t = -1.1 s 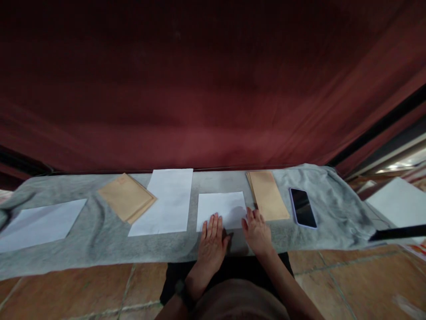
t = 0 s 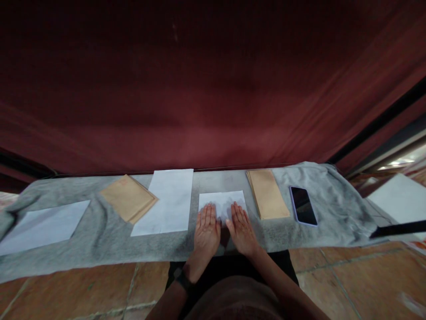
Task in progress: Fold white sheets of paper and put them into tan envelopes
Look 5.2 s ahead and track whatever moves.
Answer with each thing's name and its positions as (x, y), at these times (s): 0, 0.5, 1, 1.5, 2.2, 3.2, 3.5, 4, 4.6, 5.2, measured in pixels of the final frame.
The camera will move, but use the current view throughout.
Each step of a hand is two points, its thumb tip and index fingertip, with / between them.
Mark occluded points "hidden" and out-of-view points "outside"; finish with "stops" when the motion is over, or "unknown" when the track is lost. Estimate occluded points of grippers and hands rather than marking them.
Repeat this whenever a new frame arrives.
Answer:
left hand: (215, 223)/(214, 207) (215, 212)/(212, 198) (213, 208)/(207, 196) (220, 210)/(222, 196) (218, 208)/(215, 196) (227, 244)/(229, 224) (228, 252)/(231, 230) stops
right hand: (228, 223)/(230, 207) (226, 212)/(229, 199) (232, 207)/(236, 196) (221, 206)/(219, 195) (224, 207)/(226, 194) (231, 209)/(234, 196) (231, 209)/(234, 195) (219, 223)/(212, 216) (213, 214)/(207, 206) (207, 217)/(201, 209)

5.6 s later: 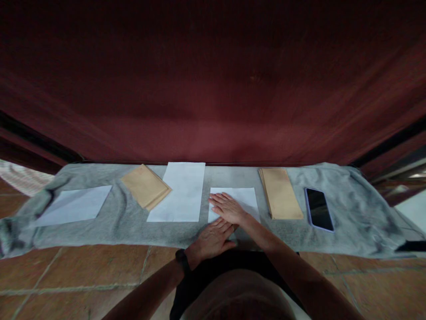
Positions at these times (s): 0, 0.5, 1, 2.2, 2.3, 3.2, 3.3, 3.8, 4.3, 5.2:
left hand: (236, 246)/(238, 227) (235, 245)/(237, 227) (233, 241)/(236, 225) (240, 210)/(244, 199) (241, 206)/(244, 195) (250, 226)/(260, 222) (249, 227)/(259, 223) (252, 214)/(257, 204) (248, 204)/(249, 192) (222, 204)/(217, 193)
right hand: (213, 209)/(209, 202) (216, 210)/(213, 200) (234, 231)/(229, 216) (239, 236)/(234, 225) (240, 237)/(234, 226) (242, 241)/(235, 236) (242, 240)/(235, 236) (243, 239)/(235, 233) (247, 232)/(248, 217) (254, 231)/(258, 215)

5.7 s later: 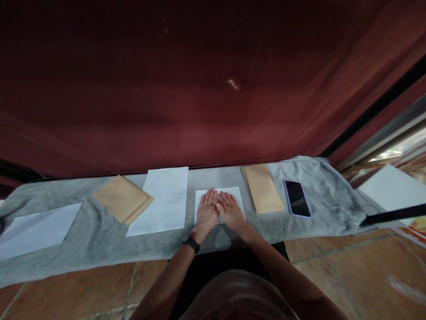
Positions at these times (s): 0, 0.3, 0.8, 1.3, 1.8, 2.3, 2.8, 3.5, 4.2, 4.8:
left hand: (215, 205)/(216, 193) (213, 201)/(209, 190) (206, 202)/(198, 192) (214, 216)/(214, 202) (207, 226)/(204, 211) (209, 225)/(204, 210) (208, 225)/(203, 210) (211, 205)/(207, 194) (214, 204)/(210, 192) (212, 204)/(211, 192)
right hand: (219, 205)/(217, 196) (222, 199)/(224, 188) (230, 199)/(238, 187) (218, 214)/(219, 200) (229, 211)/(232, 196) (229, 211)/(234, 196) (228, 207)/(231, 195) (227, 203)/(228, 192) (228, 204)/(230, 191) (218, 203)/(219, 192)

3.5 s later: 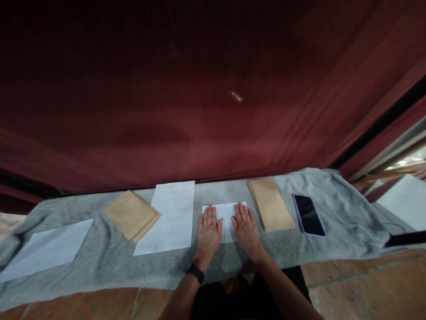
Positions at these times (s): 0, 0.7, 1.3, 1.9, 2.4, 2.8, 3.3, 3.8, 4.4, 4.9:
left hand: (219, 222)/(214, 209) (221, 220)/(217, 207) (219, 220)/(218, 207) (226, 240)/(229, 226) (228, 252)/(229, 233) (230, 264)/(232, 241) (230, 265)/(232, 242) (227, 260)/(223, 235) (225, 256)/(227, 235) (223, 258)/(214, 237)
right hand: (234, 220)/(236, 207) (235, 220)/(237, 206) (225, 219)/(226, 207) (238, 221)/(241, 207) (229, 240)/(227, 223) (238, 242)/(240, 224) (243, 244)/(247, 225) (245, 246)/(251, 227) (229, 256)/(229, 237) (241, 254)/(244, 233)

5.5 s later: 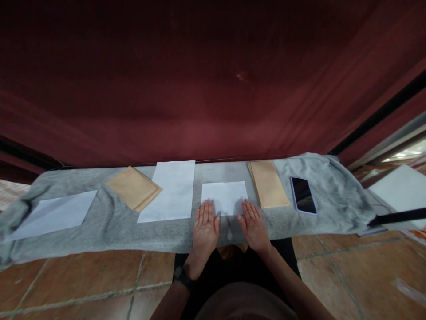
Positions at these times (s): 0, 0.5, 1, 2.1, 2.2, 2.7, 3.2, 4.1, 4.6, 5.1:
left hand: (216, 218)/(212, 202) (222, 203)/(222, 189) (211, 199)/(205, 187) (217, 213)/(224, 212) (216, 219)/(223, 217) (222, 232)/(226, 219) (225, 236)/(231, 219) (215, 185)/(215, 182) (206, 204)/(203, 207) (216, 214)/(216, 201)
right hand: (239, 218)/(241, 203) (227, 201)/(226, 191) (231, 194)/(235, 183) (250, 193)/(247, 186) (245, 196)/(244, 189) (224, 204)/(219, 196) (221, 194)/(219, 185) (218, 234)/(214, 218) (225, 214)/(223, 201) (222, 216)/(219, 202)

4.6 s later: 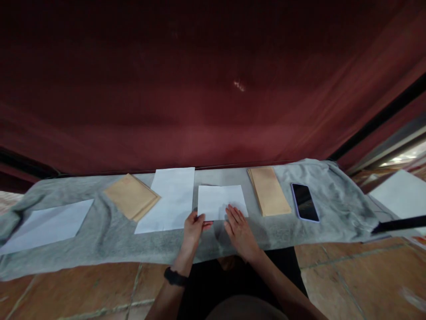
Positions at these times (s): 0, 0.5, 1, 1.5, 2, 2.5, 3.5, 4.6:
left hand: (206, 213)/(203, 216) (217, 223)/(216, 210) (224, 228)/(215, 211) (220, 227)/(204, 214) (224, 223)/(222, 207) (219, 212)/(220, 199) (215, 208)/(202, 199) (219, 202)/(220, 191)
right hand: (227, 224)/(224, 210) (223, 226)/(220, 211) (231, 224)/(235, 208) (239, 226)/(247, 209) (232, 224)/(233, 208) (221, 209)/(221, 198) (232, 206)/(241, 194) (222, 200)/(222, 192)

